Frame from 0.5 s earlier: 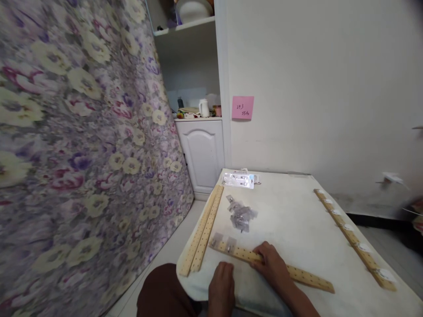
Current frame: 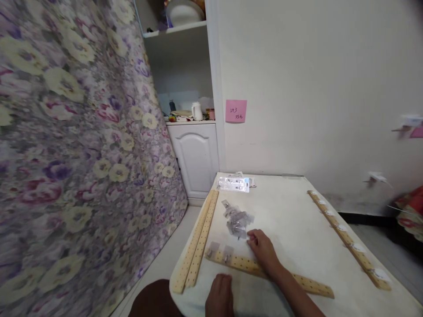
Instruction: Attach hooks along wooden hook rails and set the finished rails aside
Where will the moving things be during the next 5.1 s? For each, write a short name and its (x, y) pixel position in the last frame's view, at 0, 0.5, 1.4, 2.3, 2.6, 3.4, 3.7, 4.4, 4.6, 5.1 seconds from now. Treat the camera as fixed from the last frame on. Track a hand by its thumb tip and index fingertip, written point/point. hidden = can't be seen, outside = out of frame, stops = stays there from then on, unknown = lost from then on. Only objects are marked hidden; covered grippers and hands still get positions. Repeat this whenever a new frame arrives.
clear adhesive hook: hidden (242, 233) (244, 229) (268, 245) (271, 266) (265, 278) (268, 284) (258, 274) (250, 264) (246, 260)
left hand: (226, 290)/(233, 281) (225, 289)/(233, 282) (226, 288)/(233, 282) (257, 282)/(257, 269) (274, 284)/(260, 258) (272, 288)/(264, 276) (276, 292)/(268, 278) (262, 286)/(253, 277) (250, 286)/(246, 283) (242, 278)/(243, 270)
right hand: (251, 242)/(248, 236) (252, 234)/(250, 238) (249, 228)/(248, 230) (277, 247)/(278, 251) (279, 266)/(282, 270) (275, 274)/(278, 286) (277, 279)/(278, 286) (265, 269)/(261, 264) (256, 259)/(252, 255) (253, 255)/(248, 252)

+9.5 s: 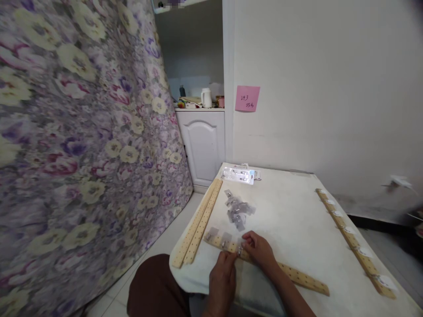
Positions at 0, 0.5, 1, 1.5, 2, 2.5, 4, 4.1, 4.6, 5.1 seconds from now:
clear adhesive hook: hidden hidden (241, 224) (240, 219) (257, 250) (254, 262) (258, 253) stops
left hand: (231, 265)/(239, 255) (231, 265)/(240, 256) (231, 262)/(238, 256) (232, 263)/(239, 258) (248, 262)/(247, 255) (253, 266)/(251, 277) (255, 280)/(261, 280) (254, 281)/(261, 278) (255, 271)/(258, 273) (252, 266)/(257, 266)
right hand: (245, 244)/(244, 240) (245, 244)/(244, 241) (248, 228)/(246, 228) (246, 217)/(246, 220) (260, 255)/(261, 257) (260, 263)/(260, 260) (262, 246)/(258, 248) stops

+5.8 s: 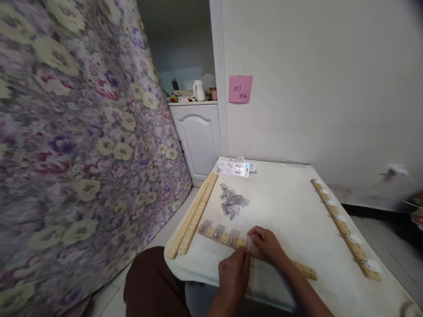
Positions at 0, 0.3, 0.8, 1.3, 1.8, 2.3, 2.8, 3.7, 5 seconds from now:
left hand: (244, 255)/(247, 260) (244, 255)/(247, 260) (244, 255)/(247, 260) (240, 269)/(247, 254) stops

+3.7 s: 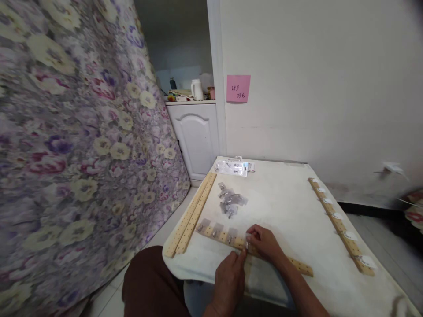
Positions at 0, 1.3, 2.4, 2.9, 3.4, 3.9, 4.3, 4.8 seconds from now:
clear adhesive hook: hidden hidden (231, 210) (259, 217) (270, 241) (267, 247) stops
left hand: (237, 268)/(246, 251) (237, 269)/(246, 251) (228, 215)/(228, 218) (256, 225)/(256, 231) (266, 252)/(268, 256) (263, 266)/(266, 265) (263, 270)/(268, 272) (260, 272)/(268, 259)
right hand: (250, 238)/(248, 236) (252, 232)/(249, 230) (268, 239)/(264, 235) (269, 229)/(265, 224) (274, 235)/(275, 239) (270, 245)/(269, 245) stops

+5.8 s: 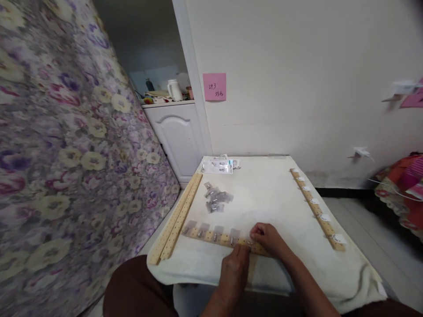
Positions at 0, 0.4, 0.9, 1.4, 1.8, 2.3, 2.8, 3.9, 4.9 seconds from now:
clear adhesive hook: hidden hidden hidden hidden hidden hidden (213, 197) (261, 229) (269, 242)
left hand: (244, 254)/(250, 256) (245, 253)/(249, 256) (245, 254)/(250, 252) (243, 254)/(250, 250) (244, 255)/(250, 258) (210, 209)/(213, 209) (213, 204)/(215, 205) (256, 238)/(256, 240) (262, 275)/(268, 260)
right hand: (254, 236)/(253, 238) (254, 236)/(253, 238) (251, 241)/(253, 237) (251, 243)/(250, 234) (254, 234)/(253, 232) (258, 232)/(257, 231) (258, 230)/(257, 230) (262, 226)/(264, 229) (269, 237)/(267, 236)

